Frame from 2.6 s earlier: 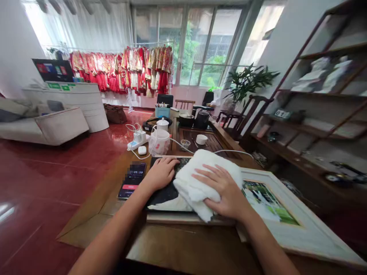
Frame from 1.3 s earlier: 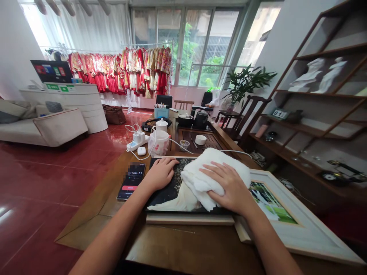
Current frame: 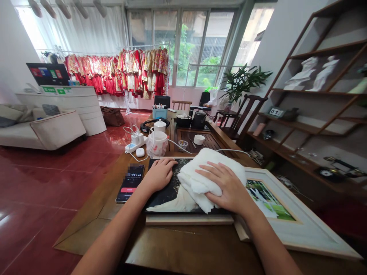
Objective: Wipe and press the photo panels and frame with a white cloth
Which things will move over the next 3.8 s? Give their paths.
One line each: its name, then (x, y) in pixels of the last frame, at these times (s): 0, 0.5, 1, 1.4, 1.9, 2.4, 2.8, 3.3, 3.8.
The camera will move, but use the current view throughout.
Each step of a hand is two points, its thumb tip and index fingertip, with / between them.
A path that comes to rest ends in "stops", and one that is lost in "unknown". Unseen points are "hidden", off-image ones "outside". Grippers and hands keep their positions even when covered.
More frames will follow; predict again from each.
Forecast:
white cloth: (210, 176) (202, 181) (199, 183) (213, 175) (210, 177) (197, 185) (214, 175) (214, 176) (207, 179)
right hand: (207, 192)/(195, 172) (204, 200)/(189, 177) (202, 205)/(186, 181) (209, 191)/(199, 172) (207, 194)/(195, 174) (202, 207)/(186, 185) (209, 190)/(201, 173) (210, 192)/(200, 174) (207, 196)/(195, 177)

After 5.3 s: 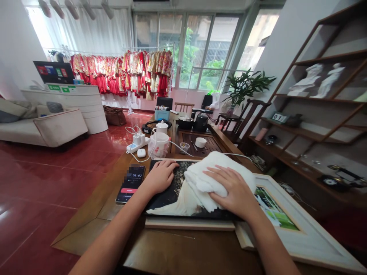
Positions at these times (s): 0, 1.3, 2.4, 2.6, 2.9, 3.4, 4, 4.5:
white cloth: (218, 178) (213, 181) (208, 185) (200, 191) (224, 179) (206, 189) (210, 187) (227, 181)
right hand: (210, 192)/(203, 173) (207, 197)/(197, 177) (201, 203)/(190, 181) (197, 212)/(182, 188) (212, 192)/(205, 173) (200, 209)/(186, 185) (200, 208)/(190, 183) (211, 203)/(206, 175)

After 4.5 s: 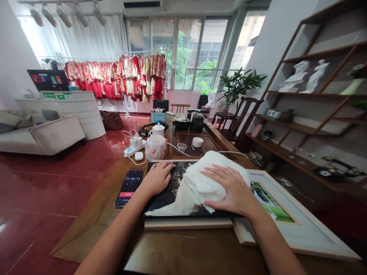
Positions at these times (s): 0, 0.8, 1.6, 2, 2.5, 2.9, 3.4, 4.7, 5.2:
white cloth: (216, 178) (259, 185) (270, 188) stops
dark wedding photo panel with white back and stand: (189, 191) (189, 191) (192, 189) (189, 188) (191, 188) (193, 186) (198, 183) (259, 135) (203, 173)
left hand: (170, 173)/(178, 168) (170, 174)/(178, 168) (169, 170)/(167, 163) (169, 168)/(167, 164) (169, 166)/(166, 163) (170, 163)/(167, 158) (169, 165)/(166, 156) (207, 183)/(215, 157) (198, 230)/(205, 183)
right hand: (207, 200)/(201, 174) (239, 187)/(237, 172) (196, 220)/(187, 192) (190, 218)/(181, 196) (193, 210)/(178, 200) (195, 210)/(181, 199) (200, 211)/(182, 201) (245, 166)/(257, 158) (215, 186)/(216, 174)

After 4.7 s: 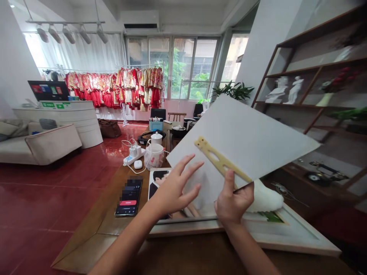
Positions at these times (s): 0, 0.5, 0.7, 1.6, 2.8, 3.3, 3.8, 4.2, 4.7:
white cloth: (265, 198) (265, 198) (265, 198) (265, 198) (265, 198) (265, 198) (265, 198) (238, 187) (212, 172)
dark wedding photo panel with white back and stand: (238, 147) (197, 179) (192, 186) (194, 194) (192, 197) (194, 199) (192, 199) (190, 199) (190, 197)
left hand: (200, 187)/(206, 165) (194, 232)/(199, 188) (180, 237)/(193, 195) (174, 230)/(190, 197) (175, 236)/(191, 202) (173, 238)/(191, 205) (188, 220)/(190, 199) (188, 208)/(189, 188) (188, 215)/(187, 187)
right hand: (231, 173)/(240, 165) (208, 191)/(209, 181) (201, 197)/(202, 186) (198, 199)/(198, 189) (231, 246)/(214, 248) unknown

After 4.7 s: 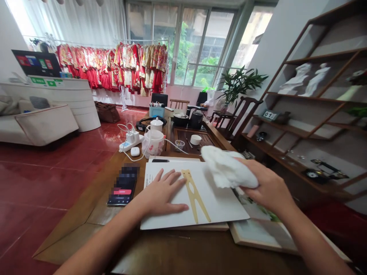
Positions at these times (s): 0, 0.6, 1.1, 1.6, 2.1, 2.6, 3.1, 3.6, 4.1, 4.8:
white cloth: (228, 168) (212, 175) (229, 202) (222, 183) (239, 207) (219, 177) (234, 205) (221, 179) (235, 206) (236, 204)
left hand: (189, 212)/(189, 181) (189, 212)/(188, 178) (190, 208)/(186, 177) stops
right hand: (242, 182)/(233, 161) (198, 193)/(193, 161) (211, 224)/(202, 184) (197, 197)/(196, 167) (212, 227)/(207, 188) (195, 187)/(197, 163) (208, 221)/(206, 188) (195, 188)/(198, 165) (205, 220)/(205, 187) (202, 214)/(205, 183)

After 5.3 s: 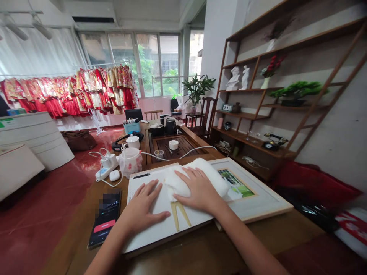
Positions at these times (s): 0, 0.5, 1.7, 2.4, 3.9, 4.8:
white cloth: (196, 180) (202, 193) (191, 193) (180, 202) (178, 199) (180, 192)
left hand: (168, 217)/(164, 185) (168, 218)/(164, 185) (167, 218)/(163, 186) (150, 198)/(155, 183) (150, 199)/(155, 183) (151, 195)/(155, 184)
right hand: (176, 198)/(177, 173) (181, 212)/(180, 182) (188, 182)/(188, 170) (168, 212)/(160, 186) (162, 211)/(160, 184) (163, 202)/(163, 179)

